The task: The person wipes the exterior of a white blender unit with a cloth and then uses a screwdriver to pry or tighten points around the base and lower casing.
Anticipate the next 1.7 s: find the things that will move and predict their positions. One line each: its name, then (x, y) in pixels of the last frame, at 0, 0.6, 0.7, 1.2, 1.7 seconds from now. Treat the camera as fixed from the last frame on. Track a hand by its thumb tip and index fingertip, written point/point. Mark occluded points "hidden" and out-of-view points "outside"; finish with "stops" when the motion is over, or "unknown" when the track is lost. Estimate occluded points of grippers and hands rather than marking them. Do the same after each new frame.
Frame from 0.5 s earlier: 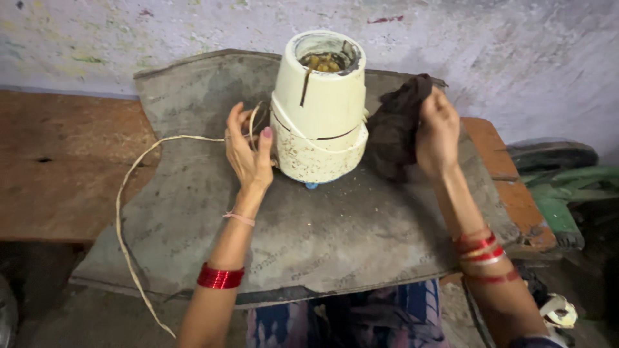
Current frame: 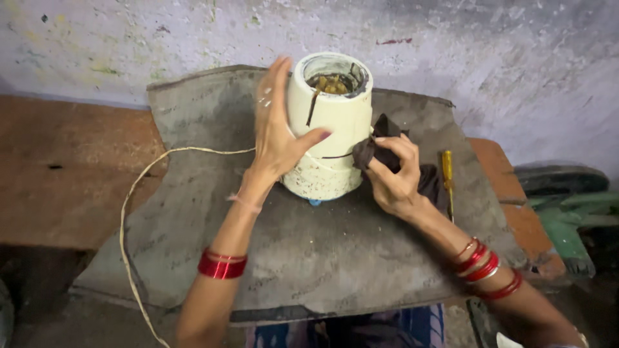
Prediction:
white blender base with cord: (327, 128) (327, 126) (327, 122) (331, 109) (332, 110)
dark brown cloth: (389, 155) (415, 188) (420, 191) (419, 180) (416, 179)
left hand: (328, 133)/(284, 68) (340, 103)/(309, 55) (338, 91)/(307, 50) (332, 66)/(286, 48) (348, 46)/(317, 46)
right hand: (368, 170)/(365, 162) (372, 164)/(371, 159) (375, 154)/(378, 149) (384, 113)/(386, 103) (376, 118)/(380, 113)

